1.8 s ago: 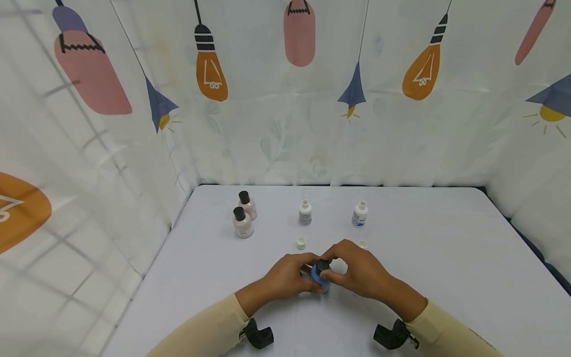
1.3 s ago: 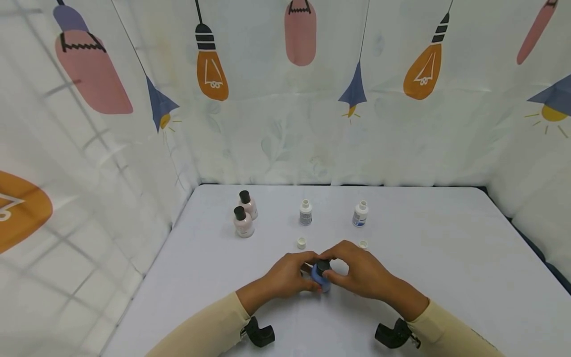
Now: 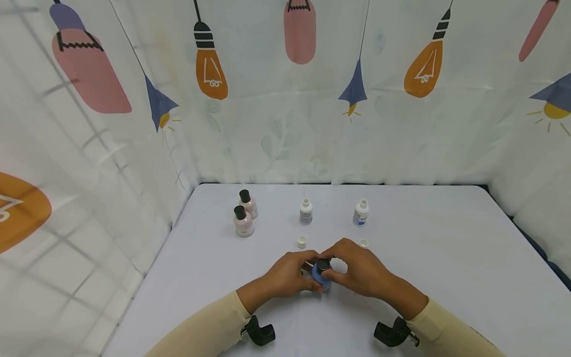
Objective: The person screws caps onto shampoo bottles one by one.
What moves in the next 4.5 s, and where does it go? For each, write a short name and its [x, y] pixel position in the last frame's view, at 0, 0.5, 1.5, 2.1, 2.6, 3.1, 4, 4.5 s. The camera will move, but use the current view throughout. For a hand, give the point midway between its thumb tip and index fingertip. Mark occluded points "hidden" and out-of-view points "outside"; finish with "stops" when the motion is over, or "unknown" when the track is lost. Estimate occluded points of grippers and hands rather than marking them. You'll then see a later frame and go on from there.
blue bottle with black cap: [322, 275] [322, 275] [322, 275] [322, 275] [322, 275] [322, 275] [305, 262] [293, 256]
left hand: [317, 279] [316, 279] [316, 280] [316, 280] [316, 281] [318, 276] [299, 264] [286, 259]
right hand: [314, 271] [313, 270] [314, 270] [314, 271] [314, 270] [320, 268] [337, 268] [338, 267]

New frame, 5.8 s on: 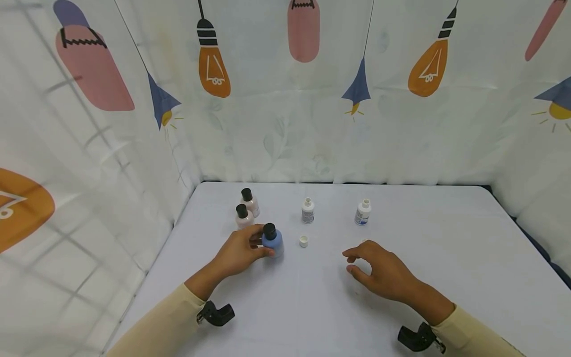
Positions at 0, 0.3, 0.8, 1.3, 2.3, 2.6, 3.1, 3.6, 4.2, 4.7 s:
blue bottle with black cap: [272, 240] [268, 238] [261, 236] [257, 238] stops
left hand: [263, 244] [258, 242] [251, 239] [246, 240] [244, 242] [246, 235] [256, 225] [272, 218] [287, 211] [295, 209]

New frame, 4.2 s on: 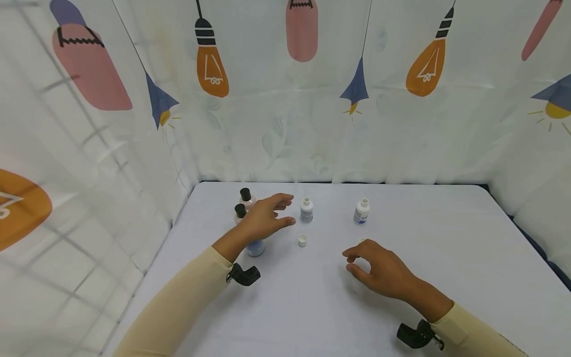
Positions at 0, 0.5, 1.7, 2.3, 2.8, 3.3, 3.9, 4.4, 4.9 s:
small white labeled bottle: [307, 210] [307, 210] [306, 209] [307, 210] [309, 215] [312, 222] [310, 238] [308, 252] [308, 262]
left hand: [286, 210] [294, 208] [300, 208] [299, 209] [302, 212] [306, 222] [304, 240] [303, 254] [302, 265]
right hand: [339, 266] [340, 266] [338, 266] [338, 266] [339, 267] [340, 266] [340, 261] [339, 258] [334, 253]

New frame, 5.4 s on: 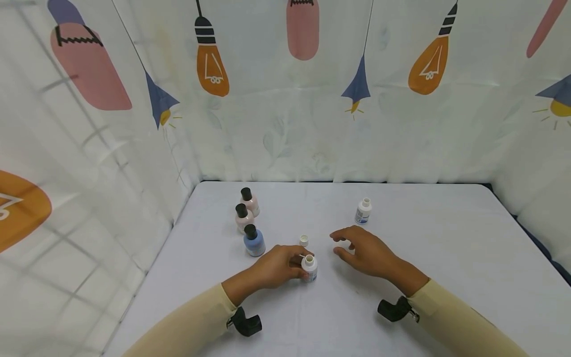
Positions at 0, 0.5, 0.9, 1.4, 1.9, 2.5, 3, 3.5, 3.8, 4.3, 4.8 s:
small white bottle cap: [303, 240] [303, 240] [303, 240] [303, 240] [303, 240] [304, 239] [311, 240] [322, 243] [328, 245] [331, 247] [329, 253]
right hand: [325, 248] [316, 245] [311, 243] [304, 242] [299, 242] [296, 243] [303, 244] [314, 247] [319, 250] [323, 252] [322, 259]

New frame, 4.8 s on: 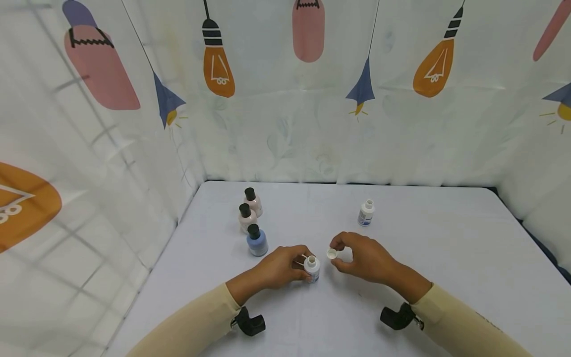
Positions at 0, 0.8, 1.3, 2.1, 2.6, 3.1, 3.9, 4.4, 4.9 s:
small white bottle cap: [332, 254] [326, 257] [322, 259] [322, 259] [322, 258] [318, 256] [312, 257] stops
right hand: [324, 260] [318, 263] [315, 265] [314, 265] [313, 263] [309, 260] [303, 264] stops

